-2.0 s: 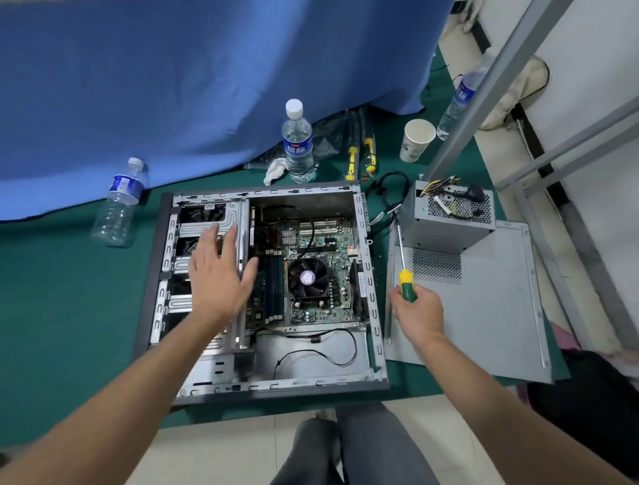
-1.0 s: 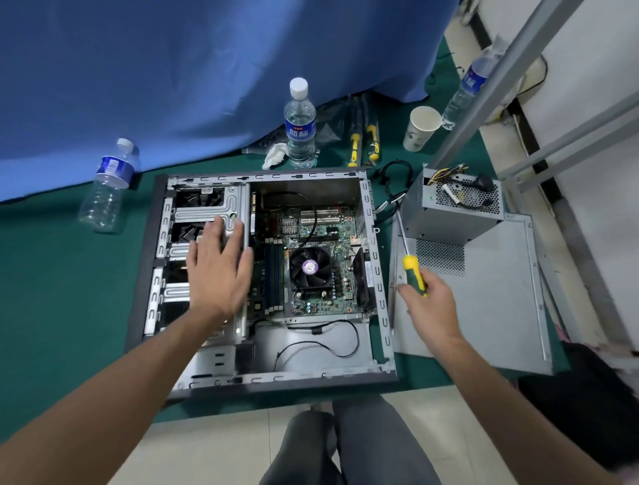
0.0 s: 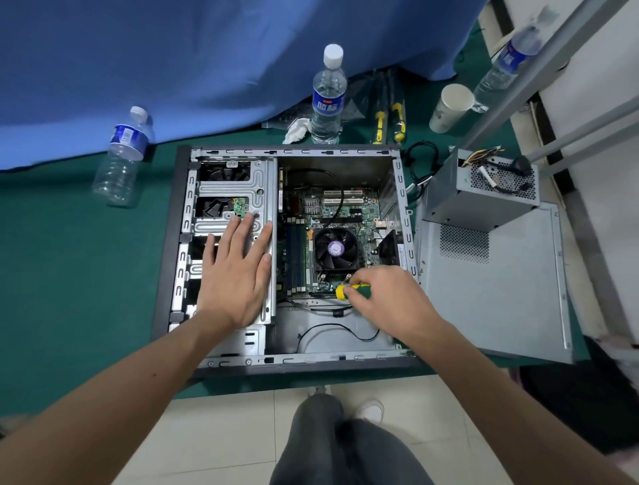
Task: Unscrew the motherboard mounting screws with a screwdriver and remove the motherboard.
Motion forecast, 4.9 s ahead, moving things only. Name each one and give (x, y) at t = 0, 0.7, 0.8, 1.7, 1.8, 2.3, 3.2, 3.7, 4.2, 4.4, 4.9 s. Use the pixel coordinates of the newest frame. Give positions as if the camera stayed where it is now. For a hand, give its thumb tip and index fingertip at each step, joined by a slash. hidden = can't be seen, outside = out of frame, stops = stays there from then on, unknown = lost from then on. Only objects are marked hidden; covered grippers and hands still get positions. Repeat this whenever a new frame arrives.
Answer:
green and yellow screwdriver: (344, 291) (327, 288) (313, 286) hidden hidden hidden (309, 279) stops
right hand: (346, 282)/(350, 281) (326, 282)/(334, 283) (319, 278)/(329, 281) (287, 267)/(302, 267) (294, 259)/(309, 266) (283, 262)/(292, 250) (308, 263)/(292, 261) (296, 270)/(295, 254) (292, 259)/(291, 252) (300, 274)/(293, 259) (294, 266)/(300, 249)

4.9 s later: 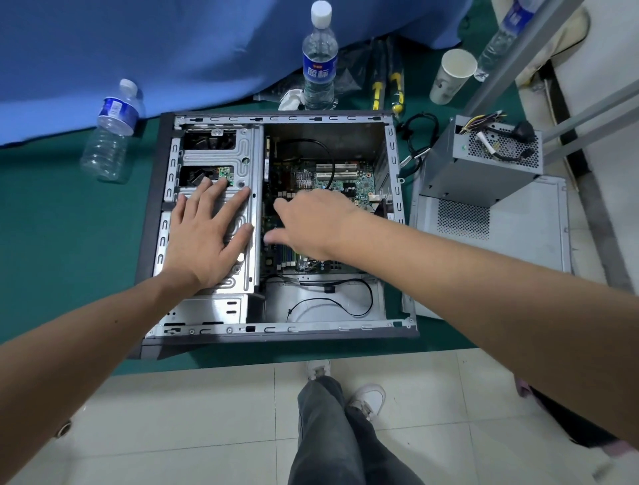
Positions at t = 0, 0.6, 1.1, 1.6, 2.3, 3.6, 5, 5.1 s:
green and yellow screwdriver: (290, 245) (293, 251) (293, 249) (293, 248) (291, 249) (293, 249) (302, 248) (301, 246)
right hand: (277, 234)/(285, 217) (283, 246)/(280, 226) (271, 230)/(280, 213) (292, 234)/(273, 219) (287, 232)/(268, 218) (284, 240)/(278, 222) (299, 231)/(294, 221) (309, 232)/(290, 225)

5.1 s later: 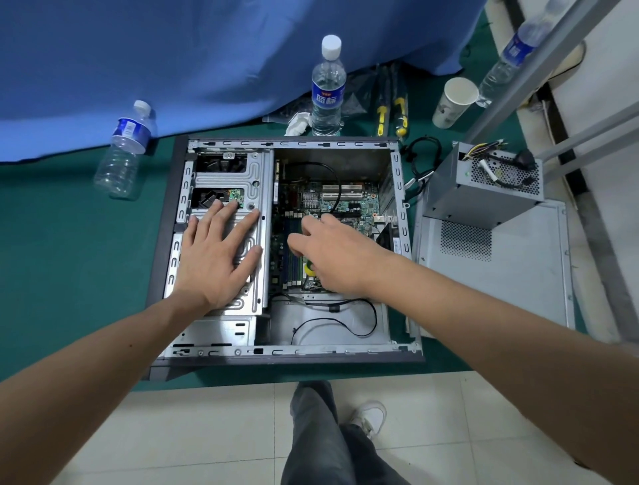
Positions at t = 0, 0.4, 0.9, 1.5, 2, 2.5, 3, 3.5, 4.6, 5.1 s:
green and yellow screwdriver: (310, 269) (306, 270) (336, 265) (385, 246) (396, 246) (404, 225) (414, 224) (441, 239) (415, 185) (338, 196)
left hand: (255, 243)/(253, 210) (254, 244)/(254, 209) (255, 243)/(253, 209) (304, 248)/(306, 197) (307, 227)/(314, 233) (361, 216)/(375, 279) (351, 212)/(368, 273) (274, 193)/(251, 166) (268, 171)/(254, 147) (265, 165)/(254, 138)
right hand: (318, 255)/(299, 248) (304, 254)/(301, 249) (344, 245)/(347, 249) (424, 241)/(412, 244) (431, 250)/(416, 255) (367, 260)/(370, 255) (390, 243)/(391, 251) (426, 254)/(424, 259) (419, 210)/(424, 185) (337, 191)/(340, 184)

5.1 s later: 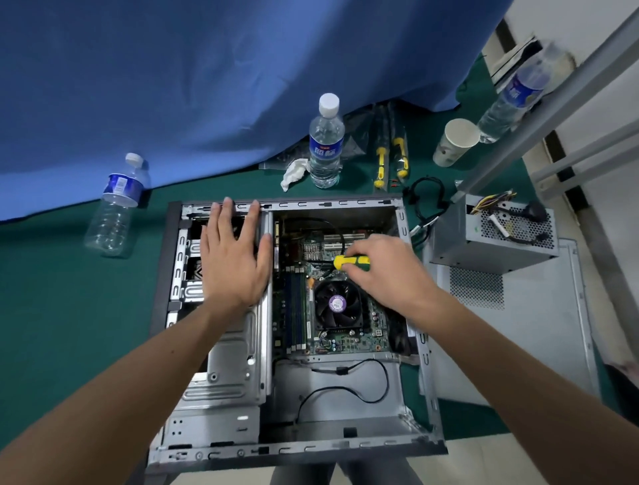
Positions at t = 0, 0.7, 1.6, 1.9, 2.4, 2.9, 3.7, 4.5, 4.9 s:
green and yellow screwdriver: (341, 262) (332, 257) (304, 246) (300, 242) (304, 244) (304, 247) (313, 240) stops
right hand: (341, 258)/(343, 248) (329, 250)/(332, 247) (297, 243)/(287, 233) (298, 230)/(291, 228) (294, 244)/(294, 225) (279, 231)/(297, 215) (306, 224)/(300, 216) (316, 240)/(300, 230) (303, 241)/(296, 222)

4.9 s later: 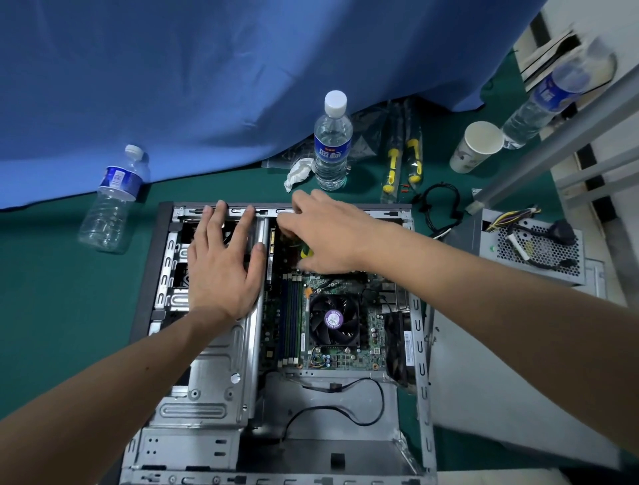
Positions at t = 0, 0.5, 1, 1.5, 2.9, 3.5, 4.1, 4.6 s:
green and yellow screwdriver: (306, 253) (304, 253) (307, 247) (306, 251) (392, 302) (405, 336) (398, 376) (434, 332)
left hand: (256, 243)/(245, 208) (256, 242)/(246, 207) (256, 242)/(246, 208) (256, 243)/(246, 208) (302, 287)/(307, 277) (315, 340)/(320, 349) (367, 383)/(373, 402) (271, 326)/(248, 282)
right hand: (299, 254)/(293, 232) (296, 240)/(294, 227) (308, 248)/(297, 226) (301, 244)/(302, 231) (432, 299)/(437, 303) (392, 398)/(386, 358) (380, 384)/(381, 398) (425, 346)/(423, 357)

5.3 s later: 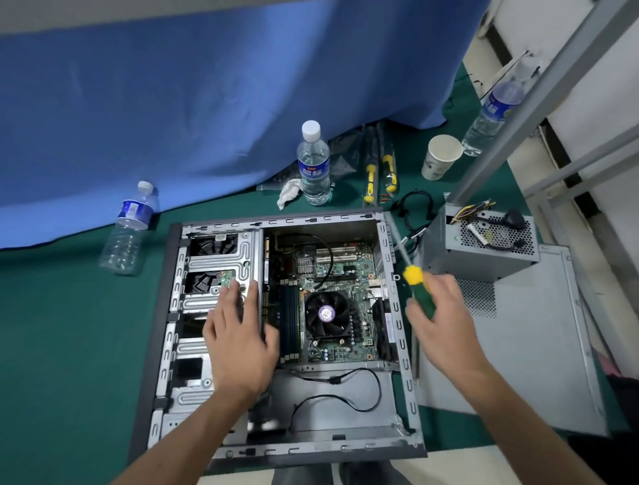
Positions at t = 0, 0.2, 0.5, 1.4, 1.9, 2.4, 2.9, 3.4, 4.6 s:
green and yellow screwdriver: (413, 275) (359, 280) (340, 263) (319, 251) (318, 247) hidden hidden hidden hidden
left hand: (271, 324)/(249, 286) (292, 302)/(282, 261) (299, 279)/(297, 255) (285, 296)/(288, 295) (280, 295)/(291, 281) (273, 279)/(277, 260) (241, 258)/(225, 230) stops
right hand: (402, 297)/(399, 280) (366, 291)/(361, 267) (343, 268)/(344, 250) (321, 252)/(321, 240) (321, 249)/(321, 239) (290, 241)/(290, 231) (272, 223)/(281, 209) (279, 227)/(290, 213) (299, 232)/(301, 216)

